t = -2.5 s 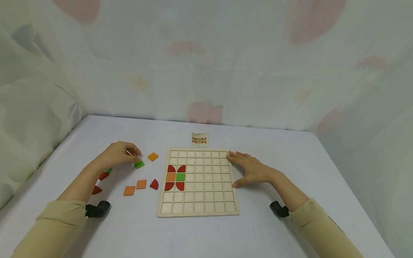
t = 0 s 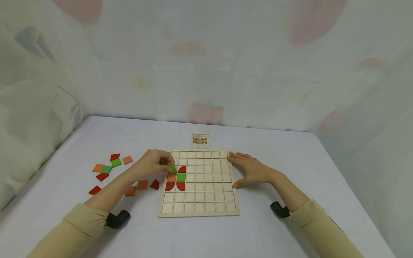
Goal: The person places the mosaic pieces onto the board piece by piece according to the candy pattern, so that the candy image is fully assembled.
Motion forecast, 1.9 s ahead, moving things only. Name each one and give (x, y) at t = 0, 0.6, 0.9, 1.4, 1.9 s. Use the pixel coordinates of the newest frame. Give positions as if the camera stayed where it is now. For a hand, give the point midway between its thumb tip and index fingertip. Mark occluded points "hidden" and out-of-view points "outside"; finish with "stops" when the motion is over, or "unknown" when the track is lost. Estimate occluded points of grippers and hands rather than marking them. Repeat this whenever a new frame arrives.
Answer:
green square tile: (172, 169) (188, 176) stops
left hand: (168, 170) (186, 177) stops

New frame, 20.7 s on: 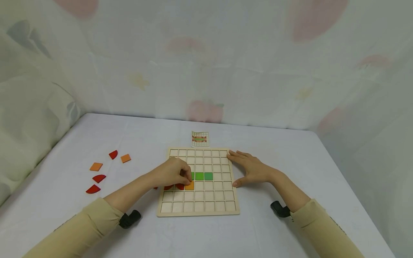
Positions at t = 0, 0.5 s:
left hand: (185, 185) (181, 176)

